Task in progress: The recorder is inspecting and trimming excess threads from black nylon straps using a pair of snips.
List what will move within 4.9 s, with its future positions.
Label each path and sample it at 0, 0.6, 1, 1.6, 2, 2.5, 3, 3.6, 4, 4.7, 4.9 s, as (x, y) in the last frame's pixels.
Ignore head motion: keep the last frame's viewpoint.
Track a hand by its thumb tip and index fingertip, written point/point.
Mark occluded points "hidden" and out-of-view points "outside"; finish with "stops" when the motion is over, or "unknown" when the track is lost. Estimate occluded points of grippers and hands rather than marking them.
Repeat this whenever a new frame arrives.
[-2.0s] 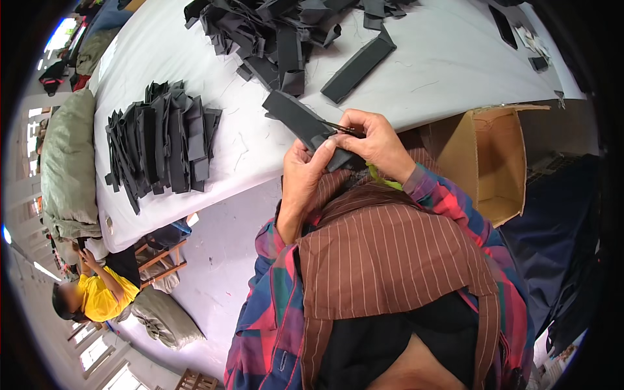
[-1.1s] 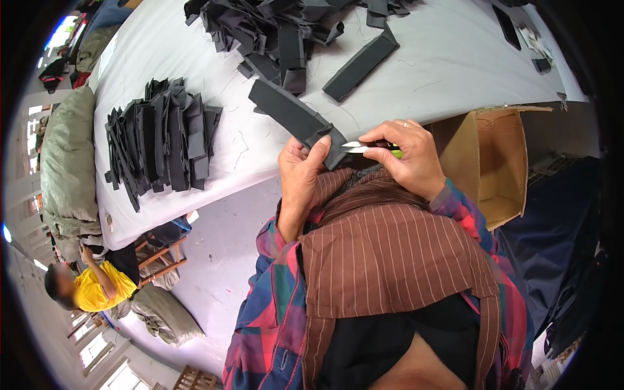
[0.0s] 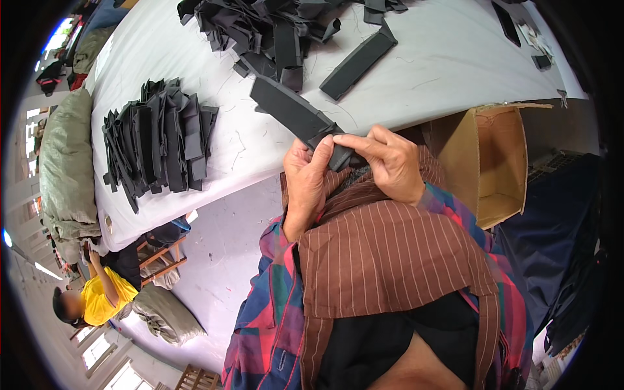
black nylon strap: (298, 117) (283, 110) (281, 110) (277, 110) (308, 130) (276, 121) (280, 123) (284, 125) (337, 148) (332, 165) (332, 164)
thread snips with green ribbon: (359, 157) (362, 148) (361, 149) (369, 146) (358, 143) (362, 150) (374, 144) (365, 153) (374, 128) (361, 111) (357, 112)
left hand: (326, 136)/(327, 127) (320, 136)/(320, 131) (321, 138)/(319, 130) (322, 139)/(320, 133) (316, 139)/(325, 132) (316, 141)/(313, 133) (314, 145)/(316, 137) (306, 142)/(312, 134) (299, 141)/(323, 154) (318, 135)/(329, 119) (318, 134)/(330, 117)
right hand: (361, 151)/(343, 137) (368, 155)/(353, 134) (367, 156)/(350, 137) (372, 158)/(346, 148) (356, 142)/(344, 126) (367, 156)/(357, 141) (372, 148)/(366, 135) (360, 155)/(351, 139) (355, 138)/(355, 133) (355, 122)/(346, 99) (352, 123)/(344, 99)

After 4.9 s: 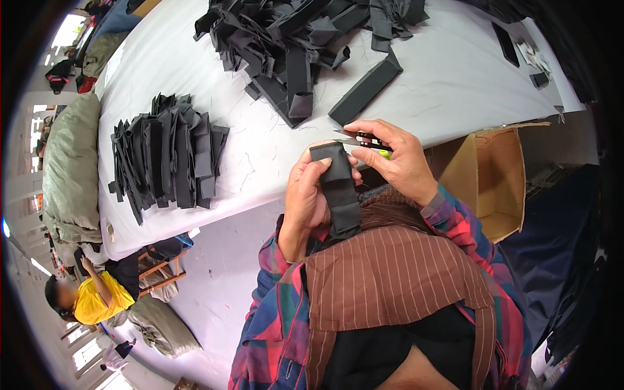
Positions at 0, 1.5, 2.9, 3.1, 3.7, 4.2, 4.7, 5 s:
thread snips with green ribbon: (365, 140) (342, 147) (349, 147) (348, 150) (347, 151) (349, 150) (353, 148) (357, 150)
left hand: (327, 160)/(338, 144) (328, 154)/(336, 163) (327, 164)/(335, 169) (329, 165)/(335, 171) (329, 169)/(333, 170) (330, 168)/(335, 169) (340, 174)/(343, 174) (341, 179)/(349, 178)
right hand: (360, 150)/(352, 128) (338, 156)/(340, 158) (339, 158)/(338, 161) (337, 161)/(338, 164) (336, 163)/(337, 166) (336, 163)/(337, 164) (343, 167)/(346, 166) (348, 172)/(343, 172)

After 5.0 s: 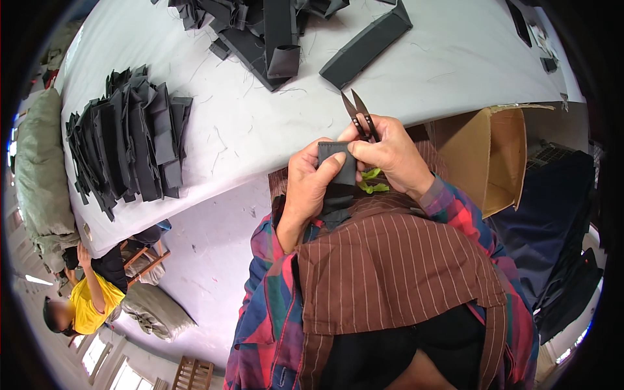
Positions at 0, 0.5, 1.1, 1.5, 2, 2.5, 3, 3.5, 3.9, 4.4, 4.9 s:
black nylon strap: (339, 181) (332, 203) (345, 209) (347, 225) (353, 231) (347, 214) (348, 219) (357, 226) (367, 219) (377, 207) (353, 182)
thread snips with green ribbon: (363, 119) (382, 146) (357, 201) (379, 192) (380, 183) (386, 205) (388, 204) (359, 217) (407, 190) (439, 181) (402, 155)
left hand: (340, 155)/(350, 153) (315, 160)/(328, 138) (292, 158)/(325, 134) (296, 179)/(323, 169) (317, 202)/(339, 170) (321, 172)/(332, 162) (314, 176)/(335, 170) (327, 181)/(348, 175) (341, 199)/(370, 173) (353, 223)/(362, 170) (321, 170)/(335, 162)
right hand: (351, 147)/(344, 146) (371, 173)/(349, 153) (354, 202)/(340, 199) (363, 207)/(365, 194) (356, 188)/(358, 179) (382, 206)/(382, 195) (381, 209)/(382, 199) (364, 220)/(367, 212) (378, 202)/(382, 178) (409, 178)/(380, 183) (363, 186)/(350, 149)

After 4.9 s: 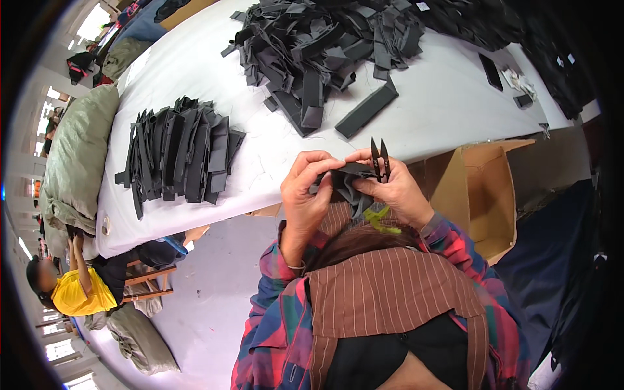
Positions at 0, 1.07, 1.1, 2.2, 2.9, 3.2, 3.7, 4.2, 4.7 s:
black nylon strap: (350, 182) (304, 152) (303, 150) (328, 125) (328, 124) (349, 131) (339, 142) (326, 141) (323, 141)
thread snips with green ribbon: (380, 163) (323, 145) (324, 144) (371, 137) (391, 146) (390, 159) (386, 165) (389, 152) (387, 150)
left hand: (330, 177)/(338, 163) (305, 155)/(299, 137) (305, 153)/(298, 138) (326, 140)/(315, 137) (335, 147)/(325, 144) (348, 158)/(336, 142) (326, 137)/(320, 125) (337, 150)/(310, 123) (340, 153)/(310, 124)
right hand: (356, 184)/(348, 161) (321, 154)/(305, 136) (320, 154)/(304, 134) (364, 144)/(366, 132) (376, 145)/(379, 143) (373, 160)/(378, 162) (386, 168)/(387, 157) (386, 157)/(387, 144) (383, 153)/(385, 145)

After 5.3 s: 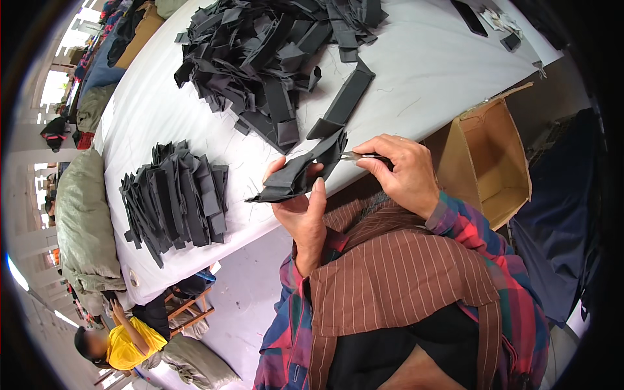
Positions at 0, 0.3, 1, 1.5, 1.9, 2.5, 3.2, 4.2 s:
black nylon strap: (298, 172) (305, 171) (313, 170) (310, 170) (308, 167) (336, 183) (332, 189) (338, 193)
thread snips with green ribbon: (367, 157) (366, 162) (343, 162) (343, 166) (343, 173) (349, 162) (343, 148) (376, 131)
left hand: (322, 180)/(279, 157) (330, 182)/(286, 157) (338, 182)/(292, 155) (339, 184)/(297, 152) (338, 180)/(289, 149) (328, 173)/(307, 151) (333, 186)/(319, 157) (332, 185)/(337, 175)
right hand: (362, 162)/(364, 151) (363, 164)/(365, 157) (345, 166)/(348, 162) (349, 169)/(350, 167) (349, 170)/(350, 170) (357, 165)/(345, 152) (349, 152)/(340, 139) (366, 143)/(366, 149)

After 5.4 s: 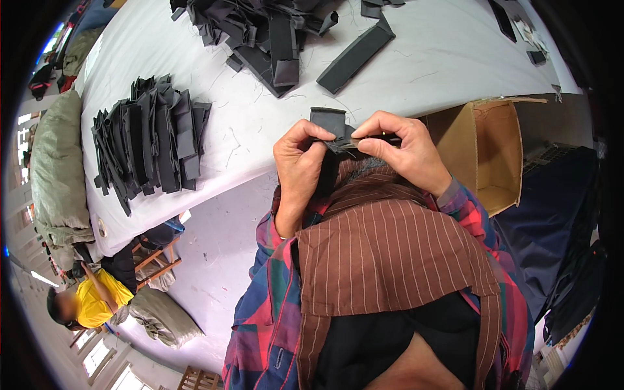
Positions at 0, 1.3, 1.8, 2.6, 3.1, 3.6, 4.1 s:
black nylon strap: (331, 144) (338, 151) (344, 137) (343, 133) (341, 138) (323, 132) (326, 132)
thread snips with green ribbon: (371, 139) (370, 120) (375, 91) (341, 144) (344, 140) (378, 136) (372, 136)
left hand: (321, 143)/(330, 137) (323, 144)/(318, 129) (331, 168)/(343, 117) (336, 164)/(334, 114) (340, 160)/(332, 116) (316, 160)/(310, 109) (318, 159)/(316, 112)
right hand: (362, 145)/(360, 138) (354, 127)/(351, 123) (360, 99)/(355, 98) (350, 149)/(346, 136) (351, 144)/(350, 134) (374, 138)/(373, 128) (371, 140)/(371, 131)

